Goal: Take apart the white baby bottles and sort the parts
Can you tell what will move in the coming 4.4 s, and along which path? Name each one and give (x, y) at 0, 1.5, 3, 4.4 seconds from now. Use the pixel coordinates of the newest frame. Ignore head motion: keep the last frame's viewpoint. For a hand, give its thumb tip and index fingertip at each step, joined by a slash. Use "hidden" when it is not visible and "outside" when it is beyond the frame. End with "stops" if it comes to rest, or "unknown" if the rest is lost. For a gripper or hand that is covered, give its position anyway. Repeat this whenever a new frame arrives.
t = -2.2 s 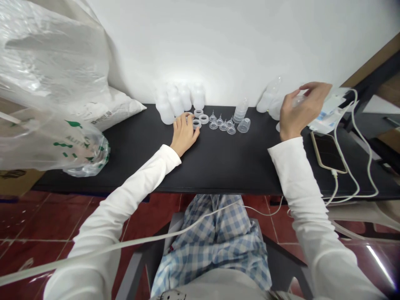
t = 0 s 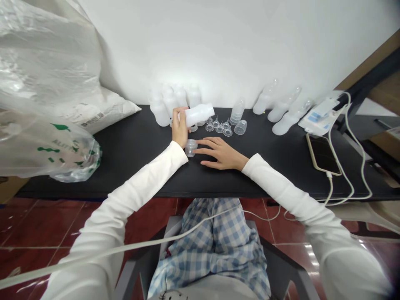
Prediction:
white baby bottle body: (199, 114) (155, 114) stops
clear bottle cap: (192, 145) (227, 130) (217, 131) (229, 128)
white screw ring: (191, 152) (220, 135) (210, 131) (222, 130)
left hand: (181, 109)/(187, 109) (161, 131)/(149, 121) (210, 124)/(205, 132) (223, 131)/(218, 134)
right hand: (203, 160)/(198, 152) (222, 127)/(224, 130) (218, 138)/(211, 136) (223, 126)/(222, 124)

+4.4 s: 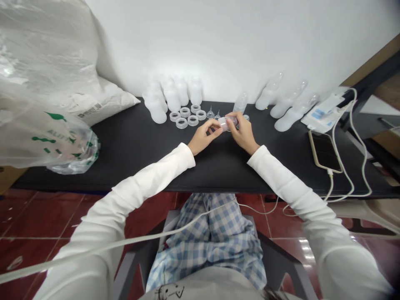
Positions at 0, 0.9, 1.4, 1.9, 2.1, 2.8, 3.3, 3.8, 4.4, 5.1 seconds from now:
clear bottle cap: (231, 122) (218, 126) (223, 125) (217, 126) (218, 128) (217, 125) (225, 124) (218, 126) (228, 124) (214, 130)
white screw ring: (223, 124) (212, 126) (216, 124) (211, 125) (210, 127) (211, 125) (218, 124) (211, 126) (219, 124) (207, 129)
left hand: (225, 125)/(219, 128) (212, 121)/(207, 127) (218, 118)/(210, 127) (212, 117)/(206, 126) (212, 114)/(207, 127) (212, 114)/(205, 126) (220, 120)/(214, 127) (213, 116)/(205, 127) (218, 121)/(212, 125) (212, 118)/(205, 125)
right hand: (225, 120)/(223, 119) (218, 132)/(213, 129) (218, 126)/(218, 123) (222, 131)/(210, 131) (217, 133)/(212, 126) (224, 129)/(211, 122) (221, 125)/(220, 117) (220, 130)/(211, 129) (221, 126)/(221, 118) (221, 136)/(210, 140)

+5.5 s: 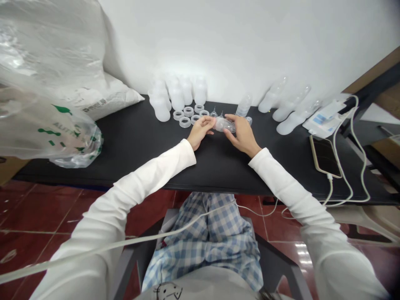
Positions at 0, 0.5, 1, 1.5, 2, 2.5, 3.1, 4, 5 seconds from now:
clear bottle cap: (228, 126) (233, 118) (265, 105) (249, 120) (253, 118) stops
white screw ring: (219, 124) (212, 126) (214, 128) (213, 128) (216, 127) (223, 127) (218, 130) (168, 123) (175, 123)
clear silicone nipple: hidden (214, 127) (218, 130) (218, 130) (220, 128) (227, 128) (223, 131) (241, 125) (239, 125)
white baby bottle body: (289, 123) (289, 123) (289, 123) (289, 123) (289, 123) (289, 123) (289, 123) (289, 123) (259, 123)
clear bottle cap: (313, 106) (313, 106) (313, 106) (313, 106) (313, 106) (313, 106) (313, 106) (313, 106) (281, 112)
white screw ring: (305, 112) (305, 112) (305, 112) (305, 112) (305, 112) (305, 112) (305, 112) (305, 112) (272, 116)
left hand: (219, 118)/(214, 123) (209, 118)/(207, 120) (212, 120)/(211, 121) (212, 121)/(210, 122) (214, 121)/(213, 120) (226, 127)/(223, 122) (223, 118)/(221, 126) (174, 126)/(171, 120) (179, 126)/(174, 120)
right hand: (223, 129)/(221, 118) (229, 125)/(228, 116) (255, 109)/(265, 96) (243, 126)/(250, 111) (247, 115)/(249, 110) (223, 131)/(229, 129) (223, 134)/(226, 134) (242, 126)/(239, 119) unknown

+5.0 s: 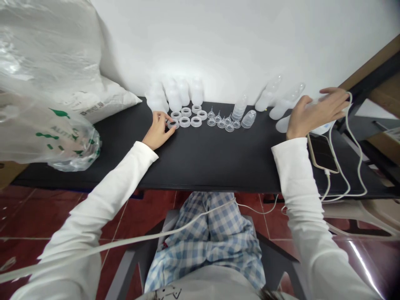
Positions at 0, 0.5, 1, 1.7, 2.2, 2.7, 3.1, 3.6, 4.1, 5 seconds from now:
white baby bottle body: (254, 121) (234, 121) (216, 125) (203, 126) (205, 127) (204, 125) (203, 122) (205, 113) (194, 97) (213, 93)
clear bottle cap: (279, 109) (262, 113) (239, 125) (227, 126) (231, 128) (233, 124) (247, 119) (230, 128) (228, 131) (227, 131)
white screw ring: (270, 113) (253, 116) (232, 125) (218, 126) (222, 128) (224, 124) (237, 121) (225, 133) (223, 135) (222, 135)
left hand: (177, 127)/(171, 121) (221, 137)/(219, 114) (215, 118)/(212, 120) (197, 108)/(198, 119) (198, 107)/(199, 120) (194, 106)/(196, 118) (190, 106)/(194, 116) (193, 102)/(201, 110) (177, 93)/(196, 95) (214, 103)/(210, 93)

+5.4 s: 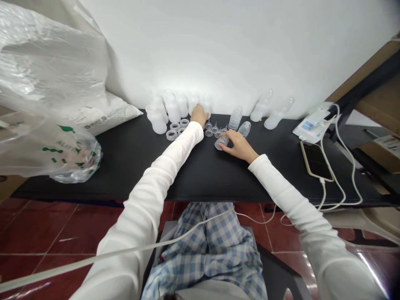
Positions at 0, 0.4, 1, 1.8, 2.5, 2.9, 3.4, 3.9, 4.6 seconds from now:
clear bottle cap: (224, 141) (230, 134) (224, 136) (215, 140) (221, 137) (216, 140) (221, 137) (222, 141) (250, 124)
white screw ring: (219, 144) (222, 137) (217, 135) (210, 139) (215, 134) (209, 139) (212, 136) (201, 138) (204, 138)
left hand: (208, 115)/(204, 108) (208, 124)/(206, 124) (217, 135)/(210, 140) (211, 131)/(204, 138) (214, 134)/(208, 139) (210, 131)/(205, 139) (214, 130)/(208, 138) (204, 129)/(198, 136) (205, 129)/(200, 136)
right hand: (218, 144)/(218, 138) (222, 135)/(226, 132) (218, 138)/(221, 134) (217, 144)/(211, 143) (216, 141)/(216, 135) (221, 143)/(210, 142) (215, 143)/(217, 134) (229, 137)/(215, 137) (255, 123)/(250, 119)

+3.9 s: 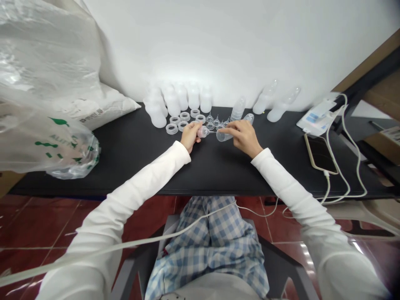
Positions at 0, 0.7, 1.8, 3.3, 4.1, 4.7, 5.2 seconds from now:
clear bottle cap: (224, 134) (252, 117) stops
white screw ring: (202, 132) (205, 132) (213, 130) (214, 134) (197, 123) (153, 135) (159, 135)
clear silicone nipple: (207, 132) (210, 133) (218, 131) (219, 133) (240, 122) (238, 133) (237, 134)
left hand: (205, 122)/(199, 129) (206, 122)/(201, 129) (215, 124)/(210, 130) (218, 129)/(213, 131) (193, 110)/(198, 122) (157, 136)/(154, 130) (162, 139)/(154, 135)
right hand: (231, 130)/(217, 130) (257, 115)/(252, 111) (222, 134)/(219, 129) (217, 137)/(218, 135) (236, 127)/(238, 121) (235, 135)/(244, 130) (282, 106)/(284, 100)

